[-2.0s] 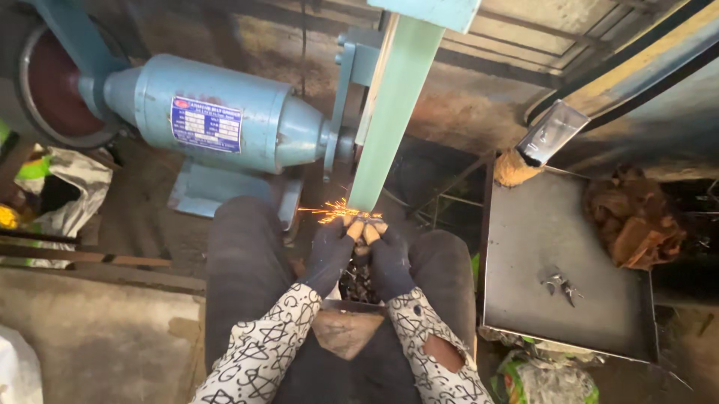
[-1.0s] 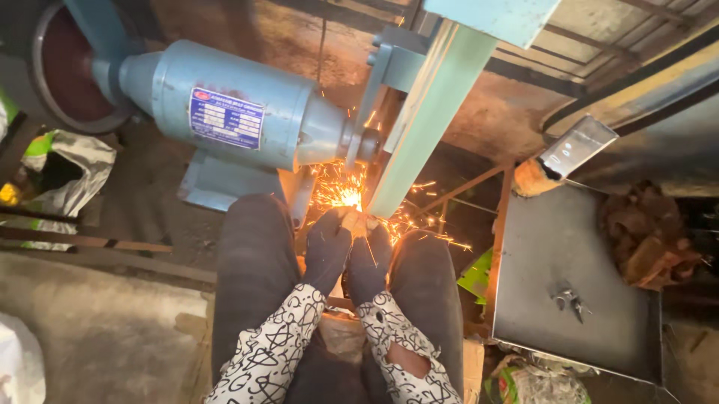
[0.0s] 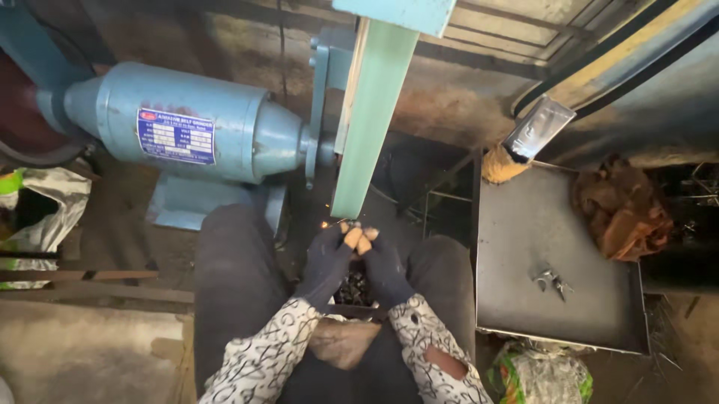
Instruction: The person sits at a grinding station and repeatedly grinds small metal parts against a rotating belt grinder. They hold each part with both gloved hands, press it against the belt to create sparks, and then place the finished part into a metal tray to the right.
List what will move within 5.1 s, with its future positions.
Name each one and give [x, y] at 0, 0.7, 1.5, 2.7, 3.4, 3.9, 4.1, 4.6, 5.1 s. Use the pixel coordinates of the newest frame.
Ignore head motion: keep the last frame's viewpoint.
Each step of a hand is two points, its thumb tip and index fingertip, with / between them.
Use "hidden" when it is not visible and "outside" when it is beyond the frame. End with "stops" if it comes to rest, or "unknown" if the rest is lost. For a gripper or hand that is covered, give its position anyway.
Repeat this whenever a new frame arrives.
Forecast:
small metal part: [355, 226] [340, 222] [348, 225] [348, 232] hidden hidden hidden hidden hidden
small metal part: [559, 286] [559, 286] [559, 286] [559, 286] hidden hidden hidden [345, 241] [363, 219]
left hand: [353, 230]/[358, 228] [332, 227]/[335, 225] [333, 234]/[344, 230] [341, 233]/[348, 236] [360, 270]/[351, 256] [361, 278]/[351, 262] [364, 270]/[360, 255] [340, 230]/[349, 224] [355, 231]/[353, 228]
right hand: [357, 237]/[350, 235] [345, 235]/[344, 230] [345, 247]/[326, 228] [341, 246]/[336, 231] [530, 267]/[556, 255] [492, 292]/[511, 286] [490, 275]/[510, 263] [341, 242]/[335, 242] [371, 217]/[371, 208]

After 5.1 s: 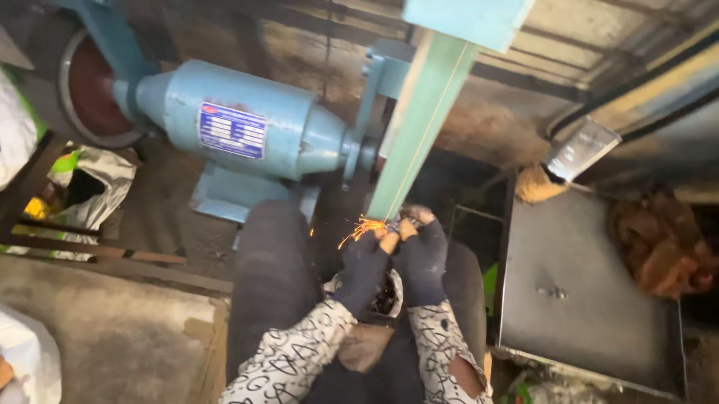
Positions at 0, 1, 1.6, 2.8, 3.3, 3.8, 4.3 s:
small metal part: [393, 226] [363, 223] [390, 229] [370, 234] [375, 229] [373, 239] [372, 232]
left hand: [383, 237]/[380, 234] [352, 229]/[354, 226] [377, 236]/[381, 240] [366, 241]/[363, 238] [362, 239]/[372, 239] [366, 242]/[381, 247] [370, 232]/[381, 238]
right hand: [400, 224]/[401, 216] [362, 234]/[359, 230] [390, 244]/[380, 240] [365, 254]/[369, 236] [371, 246]/[365, 229] [366, 256]/[364, 235] [371, 245]/[368, 236]

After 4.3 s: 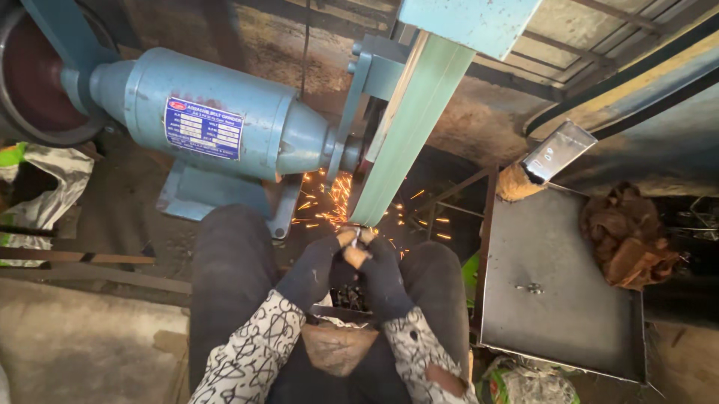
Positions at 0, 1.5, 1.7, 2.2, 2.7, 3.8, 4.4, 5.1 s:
small metal part: [530, 288] [358, 247] [363, 230] [374, 227] [345, 223] [362, 234] [353, 226] [359, 233]
left hand: [352, 232]/[364, 238] [351, 239]/[347, 235] [358, 237]/[364, 237] [366, 235]/[361, 235] [340, 226]/[340, 223] [362, 236]/[368, 239] [343, 232]/[344, 230] [342, 237]/[353, 234]
right hand: [354, 246]/[350, 236] [357, 253]/[356, 247] [365, 238]/[356, 237] [385, 223]/[382, 214] [346, 231]/[341, 226] [360, 243]/[351, 237] [352, 238]/[347, 233] [352, 245]/[345, 230]

